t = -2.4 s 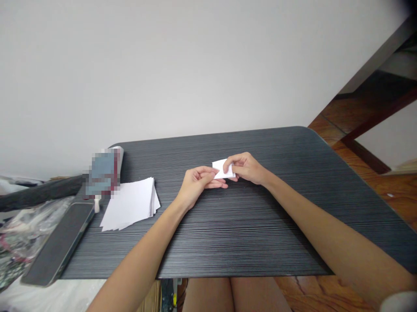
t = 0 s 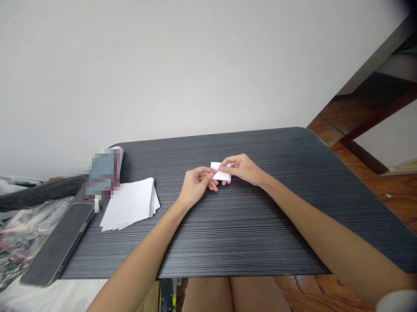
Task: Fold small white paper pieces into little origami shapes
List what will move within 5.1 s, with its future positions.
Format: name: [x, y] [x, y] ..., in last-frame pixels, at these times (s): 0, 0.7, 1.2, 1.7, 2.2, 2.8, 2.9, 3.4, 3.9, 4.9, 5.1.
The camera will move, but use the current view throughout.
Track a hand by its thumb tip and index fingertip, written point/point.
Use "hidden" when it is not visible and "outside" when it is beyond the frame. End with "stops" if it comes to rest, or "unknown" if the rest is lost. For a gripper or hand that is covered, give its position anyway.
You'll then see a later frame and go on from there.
folded white paper: [221, 172] [219, 176] [218, 171] [217, 170] [222, 175] [221, 180] [220, 179] [220, 177] stops
left hand: [218, 173]/[217, 174] [211, 170]/[216, 170] [207, 167]/[211, 168] [212, 171]/[214, 170] [214, 174]/[215, 173] [215, 178]/[215, 178] [215, 178]/[215, 177] [214, 177]/[215, 178] [215, 177]/[217, 178] [216, 176]/[221, 176] [217, 178]/[221, 177]
right hand: [218, 170]/[218, 172] [215, 173]/[217, 180] [216, 182]/[210, 166] [221, 171]/[212, 171] [223, 173]/[217, 175] [221, 176]/[218, 180] [220, 177]/[215, 175] [219, 177]/[219, 181] stops

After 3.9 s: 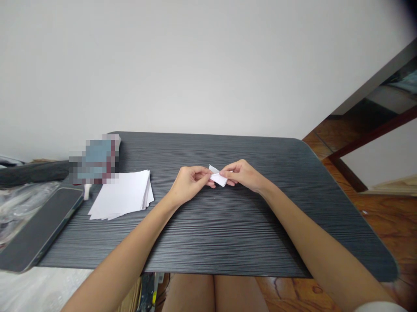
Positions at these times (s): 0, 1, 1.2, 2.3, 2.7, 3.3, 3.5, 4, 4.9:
left hand: [213, 176]/[215, 177] [215, 175]/[219, 176] [215, 176]/[218, 176] [210, 173]/[208, 175] [213, 172]/[212, 171] [213, 172]/[213, 174] [212, 173]/[213, 177] [209, 169]/[209, 170] [216, 172]/[215, 168]
right hand: [219, 175]/[220, 182] [220, 175]/[219, 180] [220, 176]/[218, 180] [221, 166]/[220, 174] [218, 173]/[217, 176] [214, 177]/[215, 178] [212, 176]/[213, 179] [214, 172]/[211, 177] [214, 173]/[215, 170]

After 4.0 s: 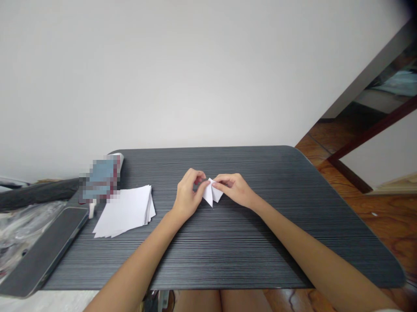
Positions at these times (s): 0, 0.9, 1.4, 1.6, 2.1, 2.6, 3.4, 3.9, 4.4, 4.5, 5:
folded white paper: [212, 192] [213, 189] [216, 189] [214, 182] [217, 175] [216, 174] [217, 180] stops
left hand: [207, 182]/[207, 182] [213, 184]/[213, 180] [212, 183]/[213, 180] [209, 181]/[210, 178] [205, 179]/[206, 178] [209, 182]/[208, 181] [213, 184]/[216, 181] [215, 188]/[217, 182] [212, 186]/[219, 181] [214, 187]/[219, 181] [213, 191]/[218, 183]
right hand: [212, 184]/[209, 189] [212, 185]/[212, 182] [212, 184]/[211, 184] [214, 184]/[207, 182] [214, 184]/[210, 178] [218, 179]/[220, 182] [215, 182]/[224, 185] [214, 182]/[225, 183] stops

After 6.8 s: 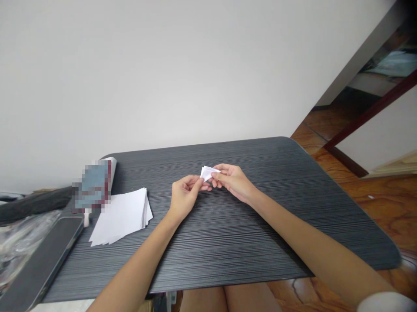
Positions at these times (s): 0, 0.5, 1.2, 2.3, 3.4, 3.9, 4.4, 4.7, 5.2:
folded white paper: [208, 173] [209, 176] [207, 179] [207, 187] [207, 183] [208, 187] [207, 185] stops
left hand: [206, 179]/[206, 180] [205, 179]/[205, 183] [207, 183]/[207, 192] [202, 180]/[206, 184] [204, 179]/[199, 180] [210, 195]/[209, 190] [210, 194]/[208, 191] [209, 193]/[207, 191] [208, 190]/[212, 186]
right hand: [211, 175]/[212, 172] [211, 179]/[214, 182] [209, 182]/[214, 186] [207, 183]/[210, 190] [208, 184]/[207, 180] [213, 188]/[211, 187] [214, 192]/[209, 192] [213, 192]/[212, 194] [213, 187]/[210, 190]

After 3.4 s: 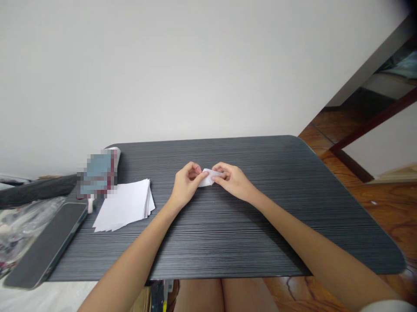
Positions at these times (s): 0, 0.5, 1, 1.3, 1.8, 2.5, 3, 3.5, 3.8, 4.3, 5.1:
folded white paper: [210, 178] [211, 182] [211, 179] [210, 178] [212, 177] [211, 177] [212, 170] [207, 168] [207, 167] [207, 166] [208, 163]
left hand: [208, 173]/[202, 174] [213, 189]/[211, 185] [212, 188]/[210, 186] [212, 187]/[209, 186] [211, 184]/[215, 181] [205, 180]/[210, 176] [204, 176]/[212, 172] [205, 172]/[209, 170] [205, 171]/[207, 170] [204, 171]/[204, 168] [201, 169]/[201, 167]
right hand: [212, 178]/[211, 175] [216, 183]/[214, 182] [216, 187]/[212, 186] [216, 186]/[215, 189] [216, 181]/[213, 184] [214, 179]/[208, 177] [218, 170]/[216, 171] [216, 171]/[216, 169] [216, 171]/[215, 168] [217, 170]/[215, 165] [220, 167]/[220, 164]

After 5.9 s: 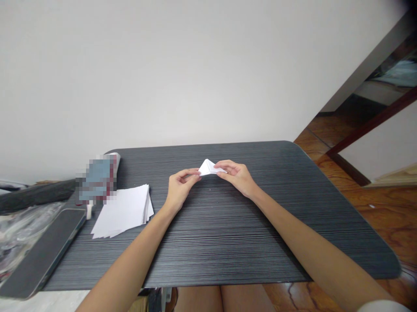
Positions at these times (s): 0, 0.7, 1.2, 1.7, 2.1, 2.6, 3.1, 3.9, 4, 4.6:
folded white paper: [208, 168] [206, 174] [206, 174] [206, 174] [204, 174] [206, 174] [204, 172] [204, 178] stops
left hand: [200, 176]/[201, 174] [209, 182]/[211, 174] [208, 183]/[211, 176] [207, 180]/[209, 177] [207, 179]/[208, 177] [208, 181]/[209, 176] [205, 179]/[207, 176] [206, 183]/[206, 178] [207, 184]/[208, 180] [207, 183]/[207, 182]
right hand: [217, 174]/[215, 168] [214, 179]/[209, 175] [213, 180]/[208, 175] [212, 181]/[208, 176] [212, 182]/[207, 175] [212, 180]/[208, 176] [213, 182]/[207, 172] [213, 180]/[208, 180] [213, 183]/[209, 181] [215, 184]/[210, 184]

